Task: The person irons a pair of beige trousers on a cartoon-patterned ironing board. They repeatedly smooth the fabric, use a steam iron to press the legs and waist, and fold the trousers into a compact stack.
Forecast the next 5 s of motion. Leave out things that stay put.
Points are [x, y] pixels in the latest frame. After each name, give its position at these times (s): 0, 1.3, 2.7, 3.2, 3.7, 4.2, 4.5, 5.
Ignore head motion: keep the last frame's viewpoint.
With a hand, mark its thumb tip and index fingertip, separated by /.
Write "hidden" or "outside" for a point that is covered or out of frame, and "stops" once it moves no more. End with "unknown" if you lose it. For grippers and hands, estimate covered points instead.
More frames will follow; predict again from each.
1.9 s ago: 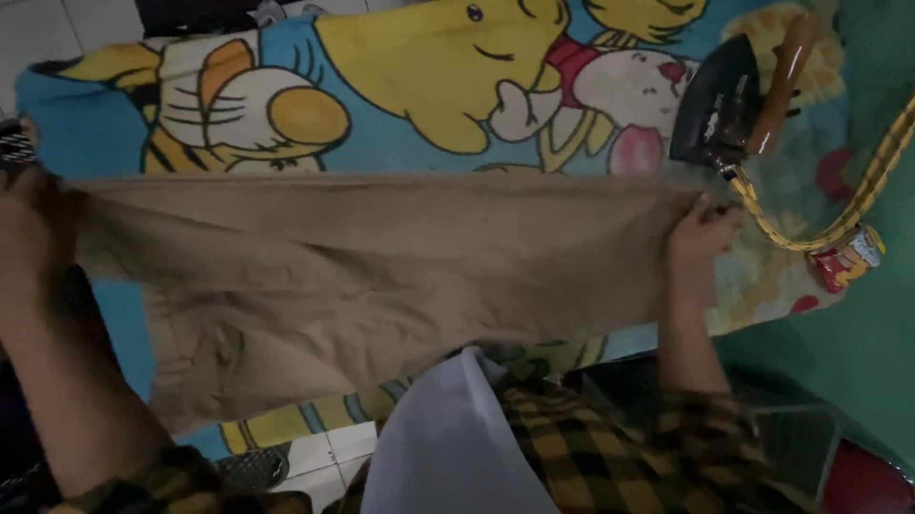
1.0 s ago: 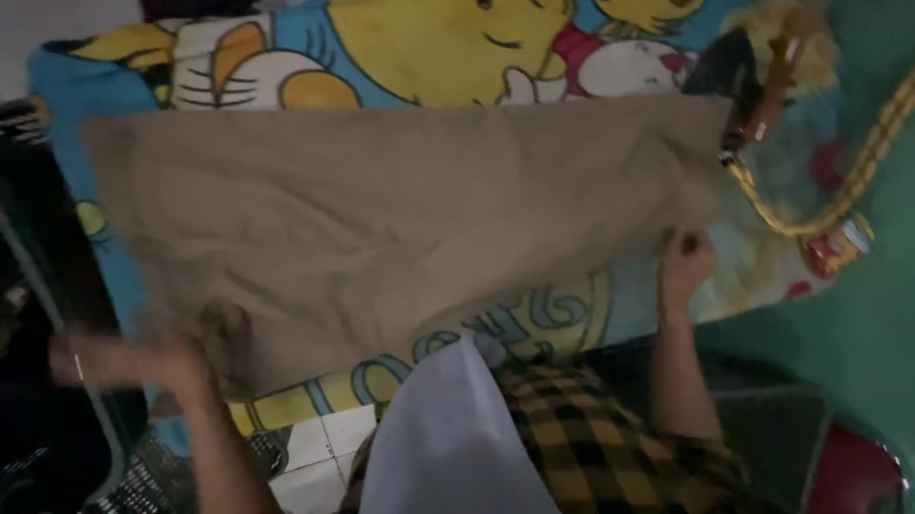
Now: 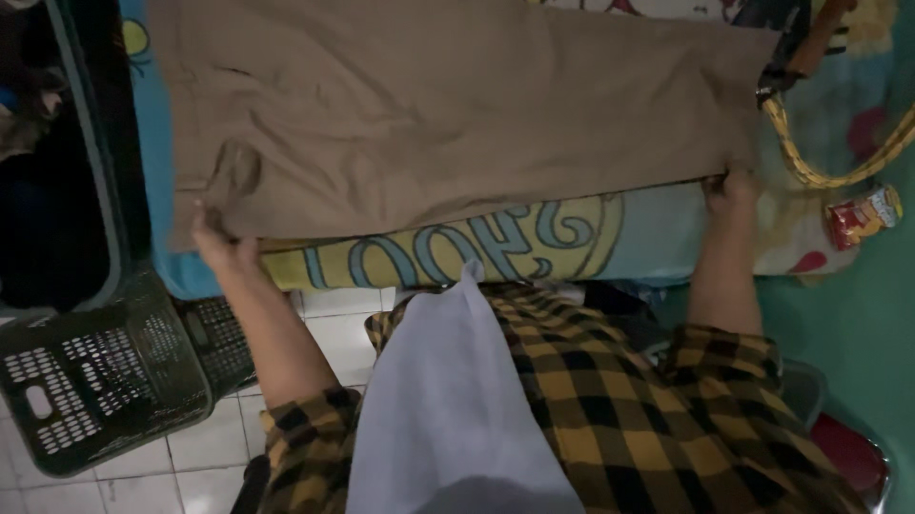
beige trousers: [436, 114] [437, 131] [418, 128] [411, 140] [423, 125] [432, 144] [440, 127] [459, 118]
left hand: [199, 201]/[205, 191] outside [195, 256]/[172, 236] [182, 257]/[163, 240] [320, 169]/[296, 137] [384, 153]/[364, 115] [479, 164]/[474, 116] [597, 139]/[590, 118]
right hand: [733, 143]/[733, 137] [743, 63]/[764, 75] [674, 116]/[725, 128] [675, 130]/[730, 131] [452, 203]/[432, 166] [488, 192]/[498, 150] [700, 208]/[736, 207] [743, 215]/[758, 210]

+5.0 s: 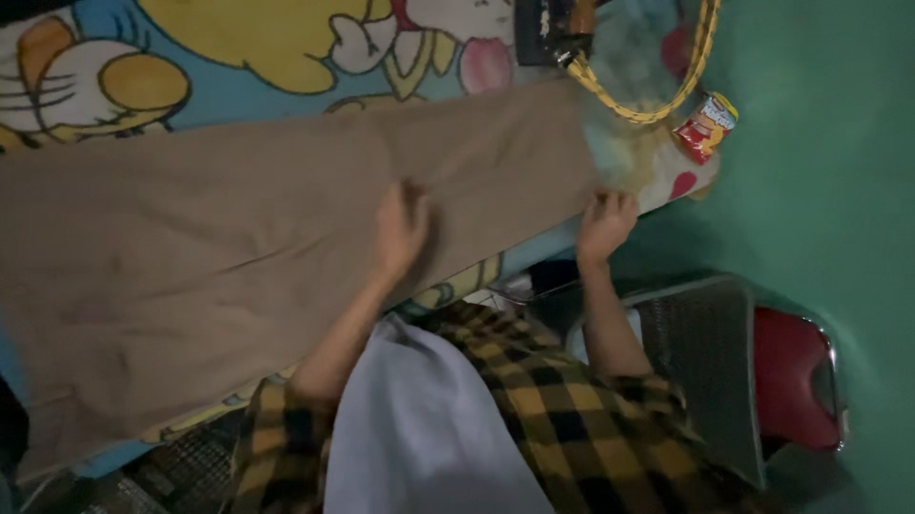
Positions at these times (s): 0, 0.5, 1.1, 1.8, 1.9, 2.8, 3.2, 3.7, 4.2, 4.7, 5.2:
beige trousers: [286, 243] [288, 238] [300, 231] [304, 226] [304, 224] [311, 228] [300, 236] [299, 257] [291, 250] [249, 265] [256, 253]
left hand: [424, 203]/[410, 185] [568, 158]/[547, 159] [549, 149]/[542, 148] [562, 147]/[540, 144] [559, 149]/[536, 150] [513, 237]/[519, 198] [371, 219]/[343, 185] [195, 217]/[150, 188] [188, 250]/[152, 228] [132, 482]/[102, 455] [61, 349]/[27, 356]
right hand: [595, 200]/[604, 192] [567, 210]/[572, 195] [596, 166]/[604, 160] [564, 181]/[577, 169] [575, 178]/[592, 171] [536, 207]/[540, 179] [503, 164]/[522, 130] [460, 136]/[478, 98] [381, 159]/[386, 116] [314, 369]/[268, 350] [276, 344]/[242, 314]

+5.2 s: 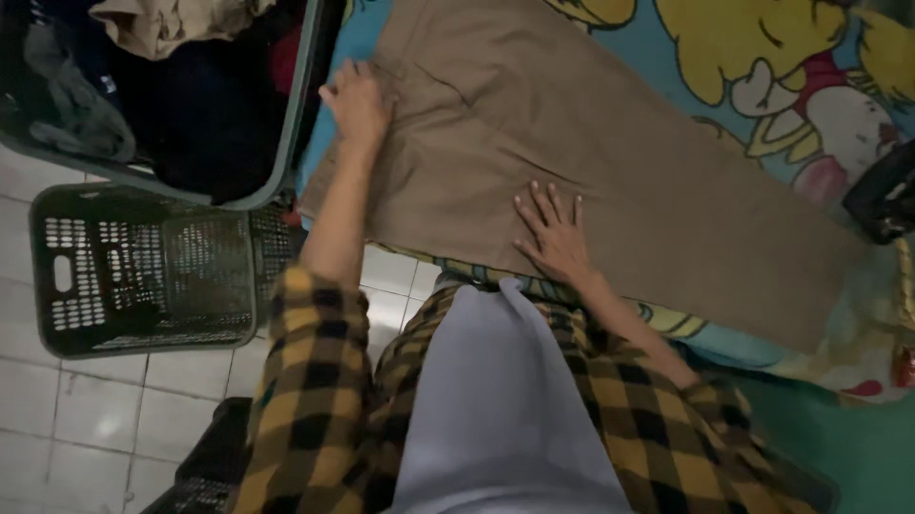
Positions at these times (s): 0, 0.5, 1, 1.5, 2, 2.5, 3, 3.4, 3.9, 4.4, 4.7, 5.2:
beige trousers: [579, 171] [591, 180] [594, 180] [585, 170] [587, 171] [568, 161] [581, 164] [585, 165] [578, 174] [572, 170] [561, 172] [585, 153]
left hand: [380, 92]/[360, 74] [446, 3]/outside outside [478, 59]/[473, 23] [529, 172]/[525, 132] [321, 185]/[309, 163] [326, 157]/[307, 148] [329, 155]/[308, 137] [453, 156]/[447, 122] [504, 149]/[506, 127] [536, 175]/[548, 153] [617, 255]/[641, 225]
right hand: [515, 242]/[521, 199] [672, 170]/[711, 143] [679, 164]/[719, 134] [680, 155]/[720, 128] [564, 249]/[573, 207] [573, 257]/[590, 216] [577, 256]/[592, 219] [548, 277]/[549, 236] [582, 245]/[591, 205] [583, 247]/[588, 209] [576, 260]/[578, 221] [763, 330]/[782, 313]

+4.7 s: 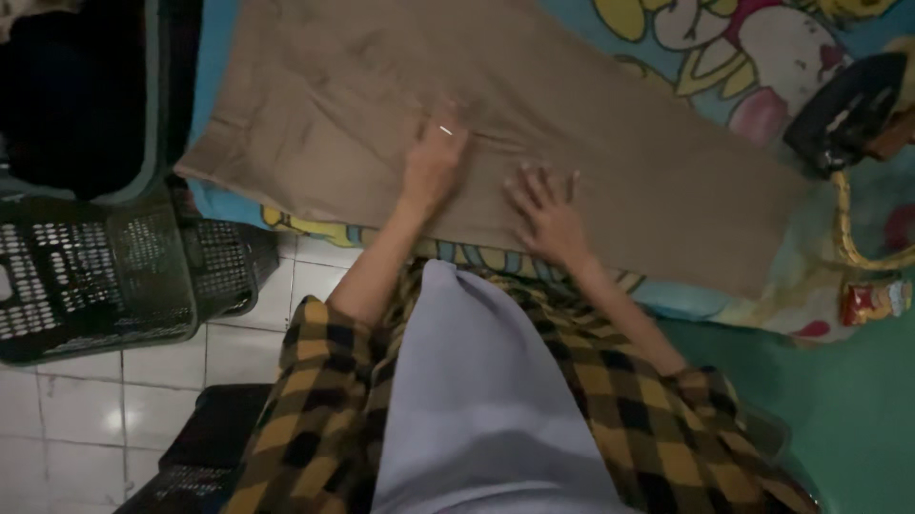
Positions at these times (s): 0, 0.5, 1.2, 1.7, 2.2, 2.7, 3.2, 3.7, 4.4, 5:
beige trousers: [479, 136] [503, 111] [516, 122] [536, 146] [550, 149] [548, 151] [549, 136] [566, 114] [565, 110] [567, 119]
left hand: [453, 142]/[461, 116] [546, 221]/[567, 186] [476, 251]/[499, 205] [247, 186]/[249, 169] [264, 209]/[281, 175] [277, 215]/[290, 186] [269, 194]/[276, 152] [311, 72]/[300, 27] [307, 101]/[298, 69] [313, 52]/[278, 24]
right hand: [507, 230]/[503, 187] [710, 281]/[728, 262] [750, 296]/[758, 282] [752, 293]/[752, 282] [756, 299]/[760, 285] [525, 260]/[518, 235] [548, 261]/[540, 245] [573, 209]/[577, 199] [577, 208]/[582, 207] [576, 211]/[583, 210]

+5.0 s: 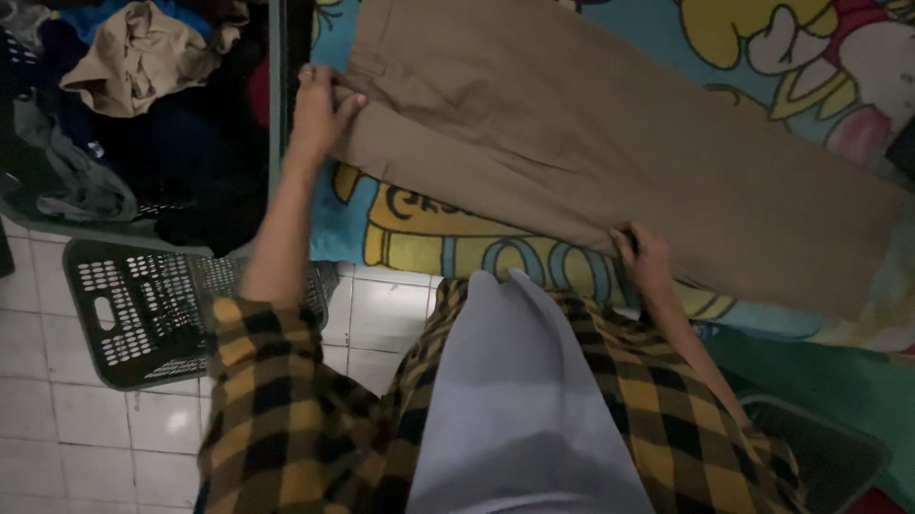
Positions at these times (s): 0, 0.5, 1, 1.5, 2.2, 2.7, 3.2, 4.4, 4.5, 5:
beige trousers: [600, 143] [596, 143] [589, 146] [573, 152] [560, 147] [550, 153] [576, 145] [568, 160] [559, 160] [560, 159]
left hand: [361, 96]/[331, 75] [362, 93]/[322, 82] [345, 97]/[309, 81] [331, 107]/[301, 90] [327, 110]/[305, 108] [369, 94]/[330, 62] [349, 75]/[293, 53] [306, 117]/[283, 100] [298, 112]/[271, 95] [283, 118]/[273, 109]
right hand: [614, 231]/[620, 229] [615, 230]/[627, 229] [590, 214]/[595, 204] [448, 156]/[422, 146] [459, 115]/[424, 95] [616, 251]/[633, 238] [716, 273]/[742, 267] [845, 273]/[851, 280] [854, 265]/[879, 273] [521, 227]/[536, 203]

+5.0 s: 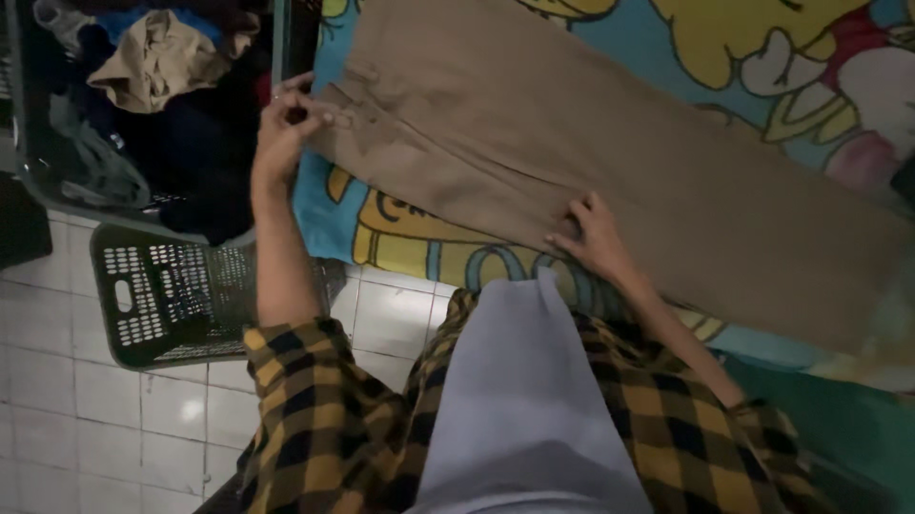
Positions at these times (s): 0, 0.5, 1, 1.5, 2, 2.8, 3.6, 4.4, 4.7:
beige trousers: [593, 171] [582, 145] [586, 140] [585, 146] [591, 147] [604, 146] [593, 132] [502, 97] [483, 102]
left hand: [324, 121]/[315, 112] [311, 117]/[295, 114] [326, 107]/[308, 96] [321, 120]/[307, 108] [318, 107]/[309, 96] [319, 108]/[307, 95] [338, 111]/[324, 114] [335, 109]/[309, 98] [324, 106]/[322, 96]
right hand: [549, 237]/[564, 214] [574, 231]/[584, 222] [591, 231]/[603, 224] [612, 237]/[622, 236] [769, 263]/[772, 258] [860, 301]/[876, 311] [848, 178]/[847, 201] [469, 125]/[479, 89] [640, 86]/[653, 72]

